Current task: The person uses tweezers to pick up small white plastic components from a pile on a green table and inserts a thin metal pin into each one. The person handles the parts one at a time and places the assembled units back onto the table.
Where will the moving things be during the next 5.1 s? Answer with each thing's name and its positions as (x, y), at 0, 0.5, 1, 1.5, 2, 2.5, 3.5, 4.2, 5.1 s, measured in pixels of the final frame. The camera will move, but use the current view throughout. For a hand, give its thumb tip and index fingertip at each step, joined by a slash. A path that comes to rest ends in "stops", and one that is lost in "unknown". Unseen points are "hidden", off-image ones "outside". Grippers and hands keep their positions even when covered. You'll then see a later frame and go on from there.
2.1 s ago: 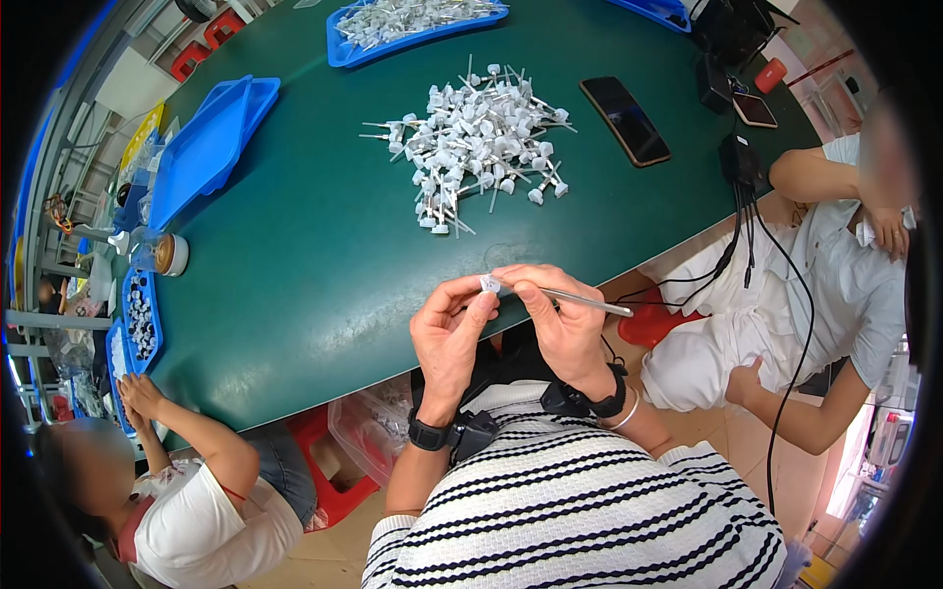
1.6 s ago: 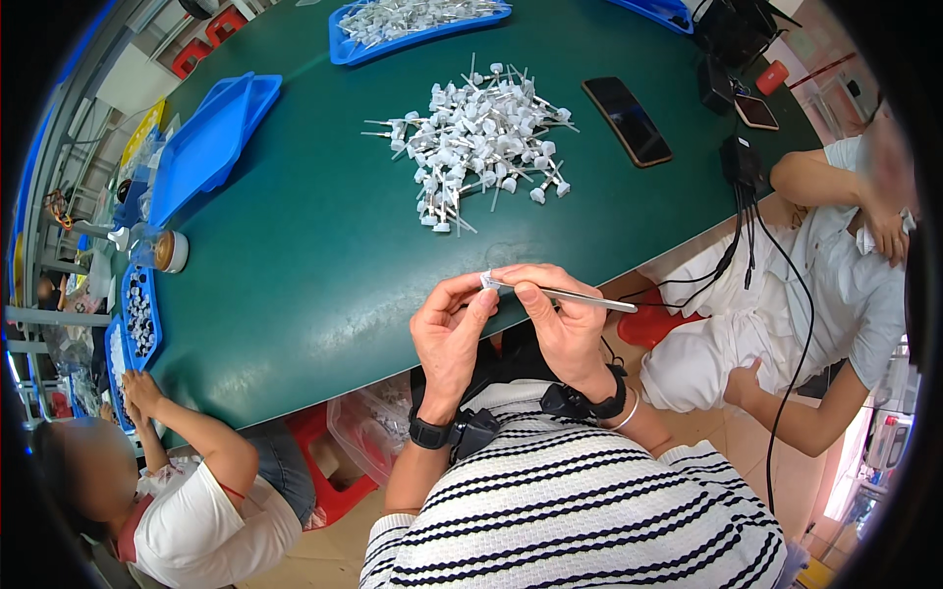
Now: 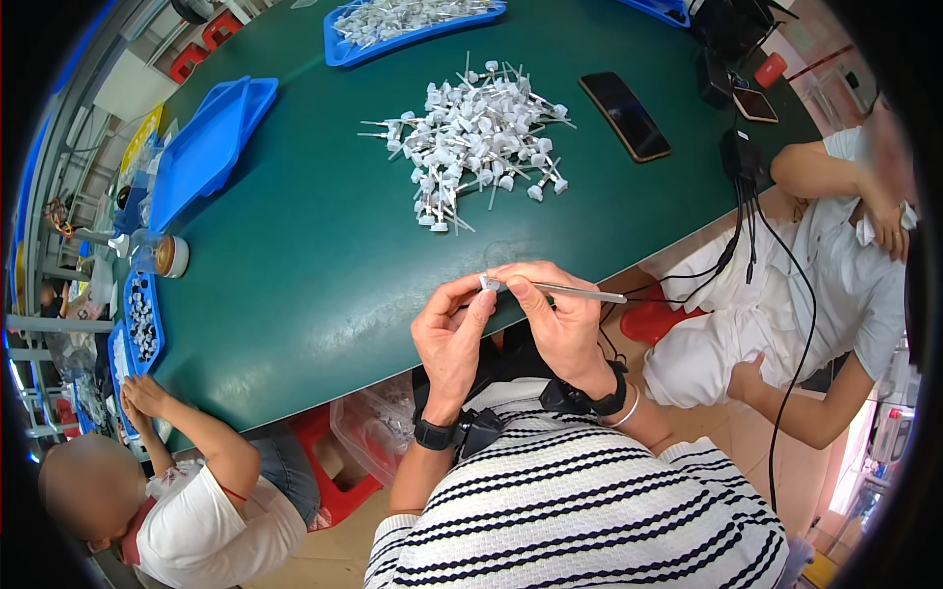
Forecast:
metal tweezers: (563, 290) (551, 289) (540, 280) (565, 279) (562, 277) (566, 274) (559, 274) (553, 280) (553, 284)

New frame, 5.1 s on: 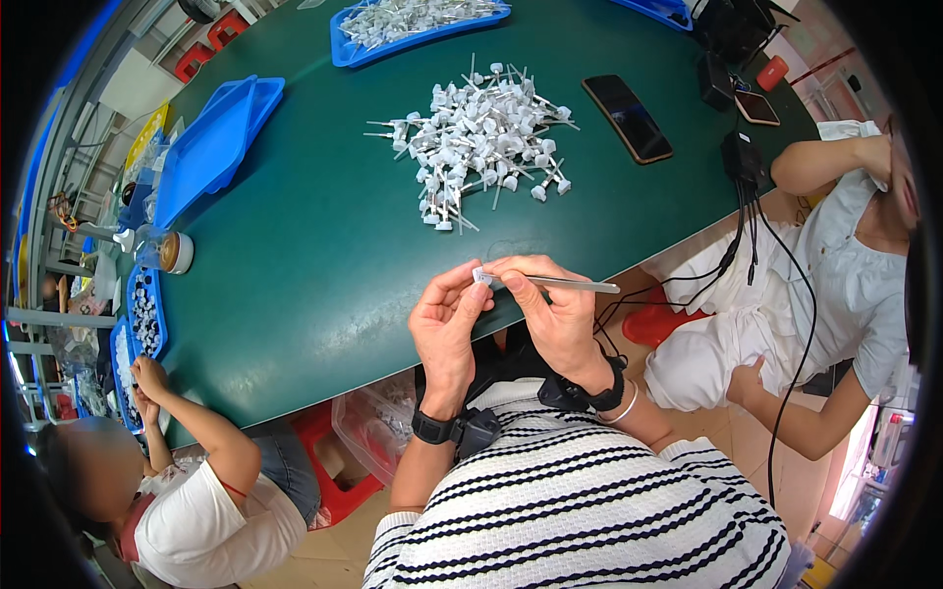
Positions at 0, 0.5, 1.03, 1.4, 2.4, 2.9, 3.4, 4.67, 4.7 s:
metal tweezers: (556, 283) (556, 285) (581, 274) (573, 287) (579, 248) (584, 264) (560, 283) (552, 300) (554, 297)
white plastic component with stem: hidden hidden hidden hidden hidden (486, 256) (470, 279) stops
left hand: (480, 286)/(471, 261) (481, 288)/(472, 264) (465, 285)/(473, 264) (453, 298)/(458, 293) (462, 207)/(442, 200) (472, 276)/(469, 266) (466, 291)/(468, 272) (474, 294)/(471, 276) (474, 294)/(471, 276)
right hand: (502, 275)/(497, 268) (502, 278)/(497, 270) (539, 265)/(527, 260) (530, 280)/(519, 272) (543, 242)/(535, 241) (550, 260)/(531, 250) (514, 281)/(500, 271) (499, 288)/(489, 274) (498, 288)/(488, 274)

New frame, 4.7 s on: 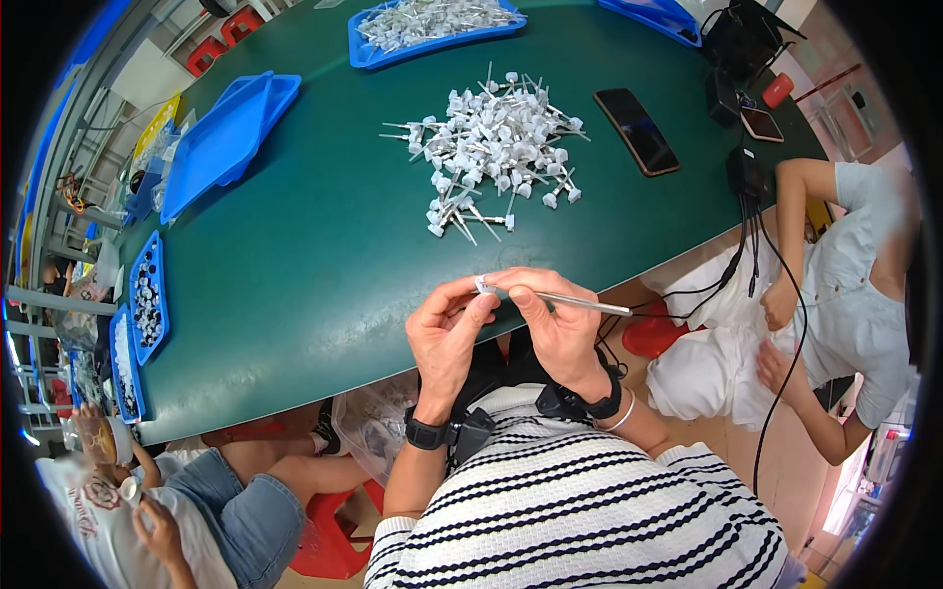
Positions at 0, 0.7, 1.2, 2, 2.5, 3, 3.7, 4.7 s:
metal tweezers: (564, 300) (563, 292) (567, 285) (567, 287) (563, 284) (554, 280) stops
right hand: (511, 290)/(501, 276) (512, 284)/(503, 271) (524, 276)/(508, 269) (523, 277)/(507, 270) (516, 276)/(506, 271) (503, 278)/(501, 278) (514, 273)/(501, 266) (513, 272)/(501, 270)

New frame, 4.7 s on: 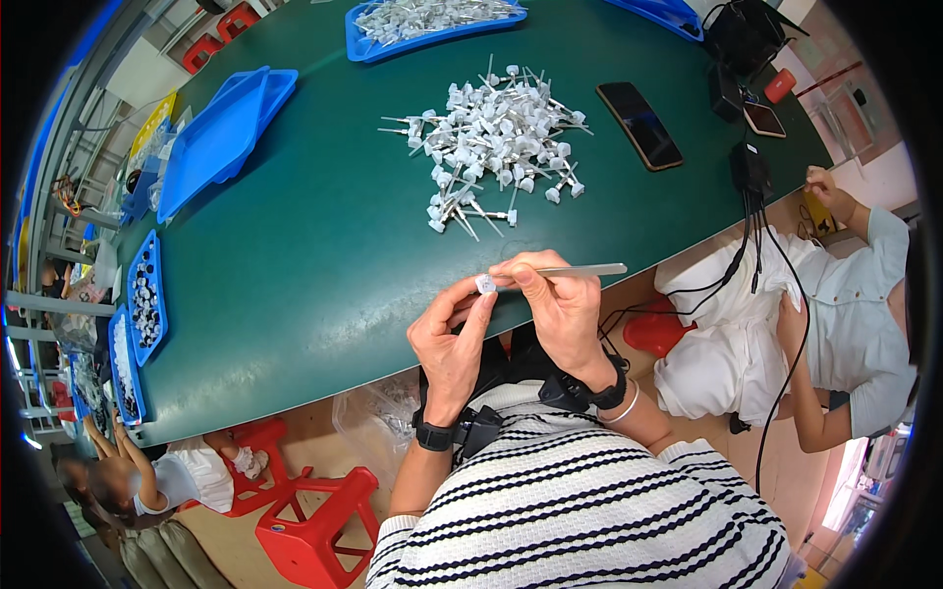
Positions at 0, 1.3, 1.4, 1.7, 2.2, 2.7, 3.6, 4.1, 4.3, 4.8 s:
metal tweezers: (560, 272) (539, 271) (539, 271) (563, 274) (553, 274) (562, 278) (577, 258) (605, 250) (611, 248) (591, 279)
white plastic component with stem: (511, 216) (511, 216) (511, 216) (511, 216) (511, 216) (511, 216) (511, 216) (511, 216) (509, 217) (496, 265)
left hand: (485, 297)/(479, 277) (483, 293)/(470, 277) (483, 293)/(469, 277) (471, 285)/(461, 264) (477, 290)/(467, 266) (481, 298)/(455, 263) (367, 437)/(356, 425) (439, 226)/(441, 219) (485, 228)/(492, 215) (490, 279)/(483, 263)
right hand: (516, 269)/(504, 267) (495, 272)/(496, 270) (494, 273)/(496, 270) (511, 267)/(505, 260) (507, 273)/(496, 267) (520, 275)/(506, 269) (545, 252)/(526, 247) (574, 241)/(559, 235) (584, 241)/(567, 234) (552, 272)/(535, 260)

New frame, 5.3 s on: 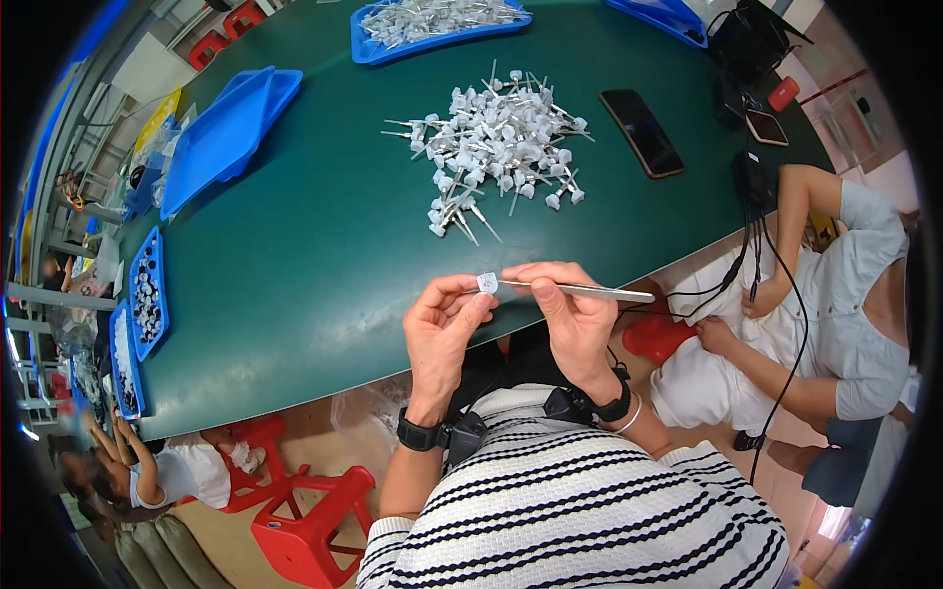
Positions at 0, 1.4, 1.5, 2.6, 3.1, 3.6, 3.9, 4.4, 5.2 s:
metal tweezers: (576, 289) (571, 284) (570, 284) (566, 284) stops
white plastic component with stem: (488, 283) (492, 284) (491, 284) (484, 279) (485, 283) (484, 284) (483, 285) (485, 283) (468, 278)
left hand: (482, 296)/(479, 275) (488, 298)/(484, 275) (488, 297)/(483, 275) (484, 295)/(474, 271) (486, 296)/(475, 275) (485, 300)/(475, 277) (484, 301)/(475, 277) (484, 297)/(469, 272) (465, 289)/(454, 262)
right hand: (533, 283)/(518, 274) (526, 277)/(512, 272) (526, 277)/(511, 272) (521, 275)/(506, 265) (516, 278)/(501, 268) (516, 276)/(504, 271) (513, 276)/(502, 273) (512, 273)/(501, 271) (516, 270)/(505, 264)

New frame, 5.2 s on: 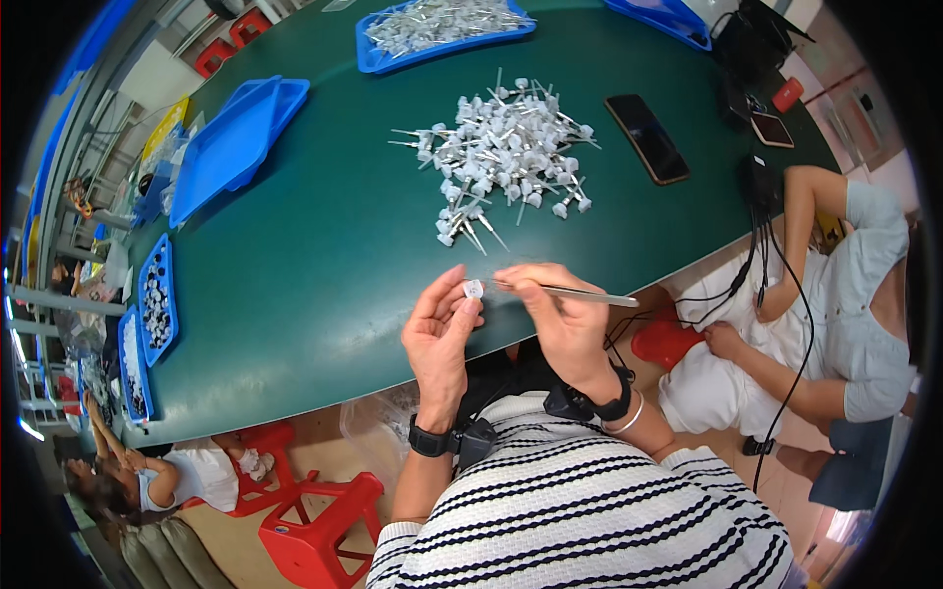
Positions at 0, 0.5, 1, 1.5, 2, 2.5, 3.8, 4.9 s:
metal tweezers: (563, 292) (560, 295) (601, 291) (608, 264) (599, 265) (605, 266) (587, 282) (590, 284)
white plastic component with stem: (473, 289) (481, 295) (478, 290) (467, 314) hidden hidden hidden hidden
white plastic component with stem: hidden hidden hidden hidden hidden (383, 234) (402, 246) (402, 246)
left hand: (471, 299)/(459, 272) (481, 307)/(471, 280) (477, 301)/(471, 271) (464, 323)/(460, 300) (409, 334)/(406, 323) (434, 249)/(426, 242) (512, 297)/(495, 279) (515, 300)/(500, 283)
right hand: (519, 280)/(509, 275) (514, 287)/(503, 281) (554, 279)/(544, 268) (580, 255)/(562, 248) (568, 258)/(557, 256) (568, 262)/(558, 259) (549, 275)/(531, 266) (543, 278)/(527, 274)

